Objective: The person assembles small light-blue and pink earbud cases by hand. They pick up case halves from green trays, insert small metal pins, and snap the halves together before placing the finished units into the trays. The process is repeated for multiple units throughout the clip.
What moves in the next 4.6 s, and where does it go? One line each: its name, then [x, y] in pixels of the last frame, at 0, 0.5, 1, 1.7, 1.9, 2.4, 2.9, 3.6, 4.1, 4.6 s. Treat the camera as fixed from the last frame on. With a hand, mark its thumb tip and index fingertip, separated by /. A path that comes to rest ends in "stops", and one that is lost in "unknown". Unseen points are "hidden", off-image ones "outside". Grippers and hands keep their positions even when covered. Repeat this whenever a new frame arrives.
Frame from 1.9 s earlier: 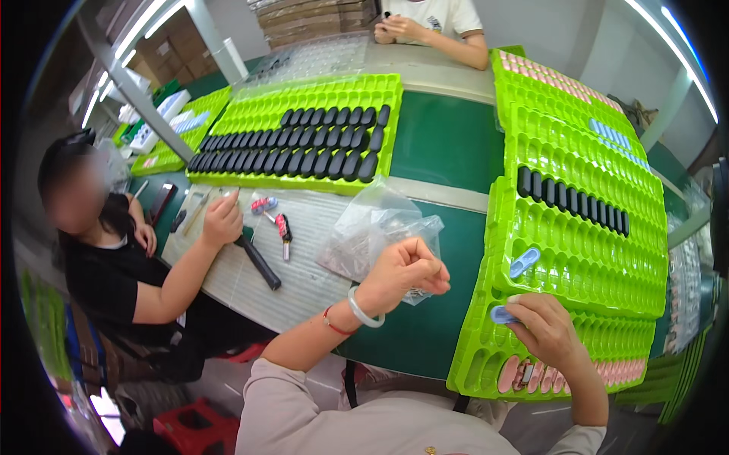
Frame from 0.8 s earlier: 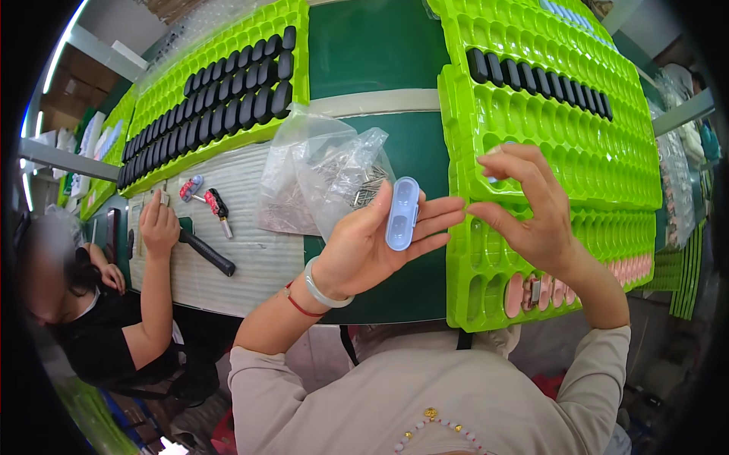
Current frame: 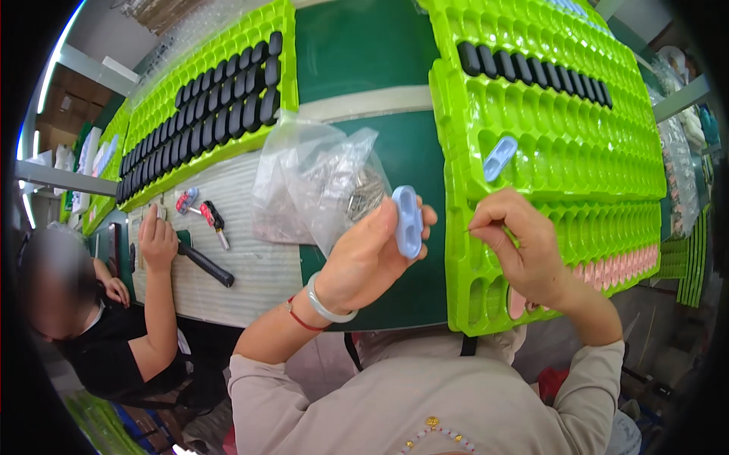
light-blue earbud case lid: [408, 222] [427, 233] [428, 231] [422, 236] [416, 245] [424, 236] [415, 214] [424, 223] [425, 207] [437, 217]
light-blue earbud case body: hidden hidden hidden hidden hidden hidden hidden hidden [562, 86] [501, 230]
light-blue earbud case body: hidden hidden hidden hidden hidden hidden hidden hidden [548, 71] [502, 211]
left hand: [382, 201]/[417, 204] [415, 226]/[430, 196] [422, 220]/[432, 196] [414, 218]/[428, 214] [408, 229]/[421, 225] [419, 213]/[435, 213] [411, 185]/[433, 189] [430, 204]/[443, 206] [416, 185]/[431, 176] [429, 194]/[446, 181]
right hand: [482, 234]/[478, 219] [507, 240]/[502, 231] [511, 244]/[513, 237] [504, 239]/[505, 233] [534, 228]/[538, 222] [578, 133]/[580, 125] outside outside [570, 98]/[563, 51] [537, 227]/[535, 205]

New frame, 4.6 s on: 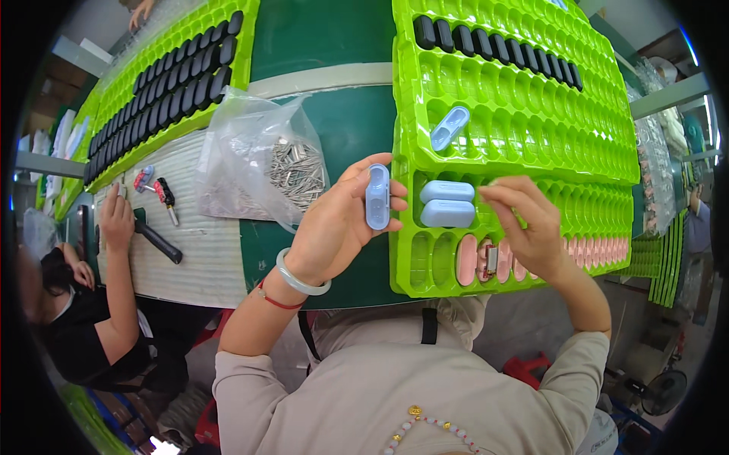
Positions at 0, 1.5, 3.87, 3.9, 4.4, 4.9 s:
light-blue earbud case lid: [377, 197] [409, 233] [452, 237] [451, 236] [427, 240] [425, 233]
light-blue earbud case body: [448, 213] [489, 228] [399, 236] [399, 235] [405, 237] [402, 230]
left hand: [366, 171]/[390, 160] [428, 226]/[432, 193] [393, 241]/[408, 209] [393, 240]/[407, 208] [410, 252]/[407, 207] [411, 241]/[411, 209]
right hand: [488, 211]/[485, 187] [485, 245]/[483, 215] [461, 237]/[441, 207] [461, 238]/[440, 210] [433, 245]/[430, 225] [432, 237]/[431, 223]

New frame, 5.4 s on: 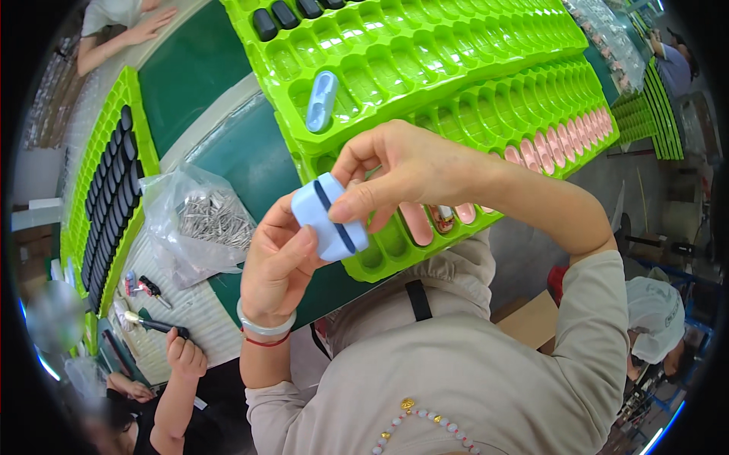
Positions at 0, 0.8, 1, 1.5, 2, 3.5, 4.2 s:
light-blue earbud case lid: [345, 212] [353, 222] [359, 224] [358, 223] [363, 223] [373, 235] [363, 206]
light-blue earbud case body: [319, 221] [339, 226] [343, 230] [346, 228] [345, 230] [350, 240] [344, 229]
left hand: [312, 227]/[321, 190] [343, 235]/[343, 195] [342, 235]/[347, 199] [346, 233]/[349, 198] [345, 239]/[347, 200] [336, 243]/[356, 197] [345, 243]/[335, 203]
right hand: [340, 218]/[348, 196] [367, 220]/[361, 197] [370, 221]/[366, 198] [367, 220]/[369, 202] [370, 221]/[371, 206] [393, 219]/[366, 209] [375, 239]/[369, 211]

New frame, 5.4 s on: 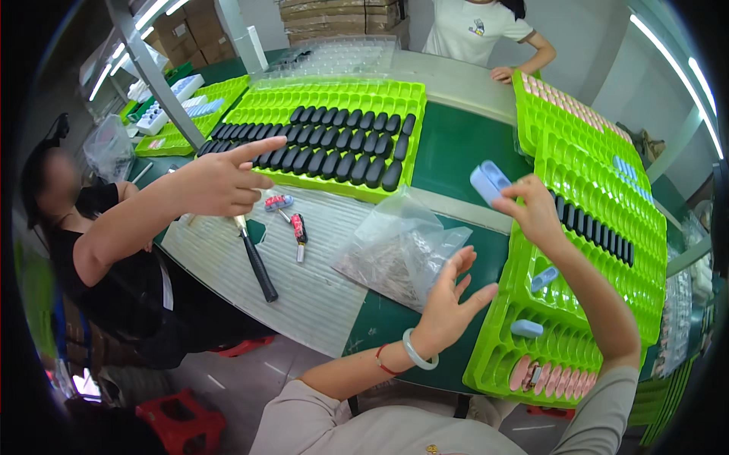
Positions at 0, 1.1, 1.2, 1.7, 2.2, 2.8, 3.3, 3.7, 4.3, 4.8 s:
light-blue earbud case lid: [497, 177] [479, 126] stops
light-blue earbud case lid: [543, 279] [543, 279] [543, 279] [543, 279] [543, 279] [543, 279] [536, 264] [531, 294] [496, 335] [494, 336]
light-blue earbud case body: [486, 188] [471, 127] stops
left hand: [490, 288]/[469, 250] [488, 318]/[493, 280] [462, 306]/[469, 282] [428, 267]/[422, 258] [427, 269]/[423, 267] [434, 278]/[429, 276] [534, 277]/[536, 248] [544, 279]/[538, 287] [510, 339]/[504, 340] [506, 339]/[504, 342]
right hand: [496, 208]/[503, 197] [474, 134]/[485, 131] [469, 131]/[476, 124] [571, 332]/[577, 319] [566, 351]/[571, 346] [561, 338]/[564, 336] [562, 340]/[560, 334] [562, 342]/[559, 335] [519, 353]/[515, 340] [517, 355]/[504, 356]

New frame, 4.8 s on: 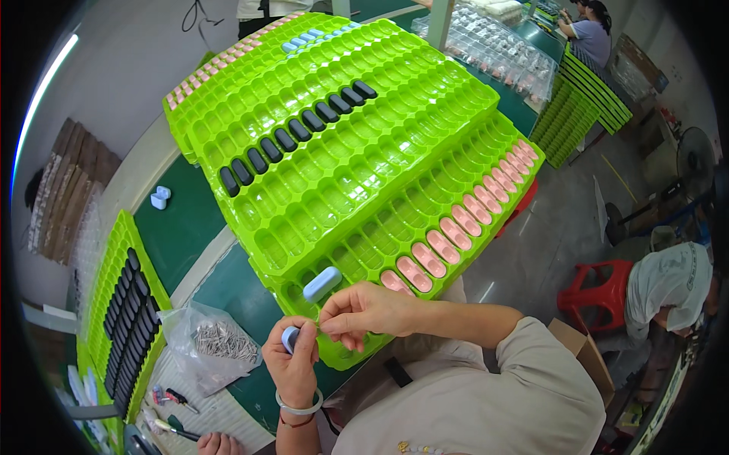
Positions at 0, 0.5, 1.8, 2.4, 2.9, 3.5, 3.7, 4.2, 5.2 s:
light-blue earbud case lid: [292, 339] [287, 325] [297, 321] [302, 325] [312, 318] [318, 316] [317, 319] [319, 323] [324, 321]
small metal pin: [318, 325] hidden [321, 313] [322, 314] hidden hidden hidden hidden [338, 313]
left hand: [307, 325]/[310, 328] [264, 318]/[287, 296] [283, 327]/[286, 296] [306, 332]/[295, 304] [300, 322]/[310, 288] [305, 319]/[316, 287] [306, 321]/[314, 291] [311, 326]/[315, 298] [319, 327]/[318, 296]
right hand: [326, 330]/[326, 335] [331, 316]/[334, 320] [327, 314]/[335, 314] [332, 320]/[338, 315] [343, 312]/[322, 301] [346, 308]/[326, 300] [345, 307]/[325, 303] [337, 310]/[322, 311] [344, 309]/[329, 308]

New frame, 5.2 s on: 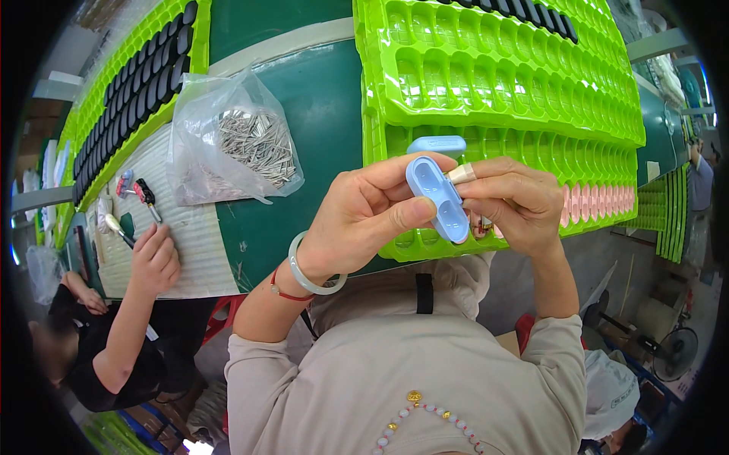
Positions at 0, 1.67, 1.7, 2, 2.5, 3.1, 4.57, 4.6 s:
light-blue earbud case lid: [437, 199] [437, 201] [437, 200] [437, 198] [447, 202] [363, 215] [439, 244] [444, 249]
light-blue earbud case body: [437, 146] [437, 146] [437, 146] [437, 146] [437, 146] [464, 141] [467, 155] [469, 160]
small metal pin: [461, 201] [448, 173] [448, 172] [447, 170] hidden hidden hidden hidden
left hand: [435, 204]/[449, 164] [436, 206]/[451, 159] [436, 205]/[451, 158] [436, 204]/[451, 164] [437, 212]/[456, 167] [351, 212]/[367, 182] [419, 262]/[428, 212] [423, 267]/[434, 216]
right hand: [467, 201]/[459, 189] [466, 184]/[449, 173] [467, 184]/[450, 173] [465, 182]/[449, 172] [497, 160]/[480, 139] [481, 166]/[469, 127] [483, 157]/[467, 143] [484, 157]/[472, 140]

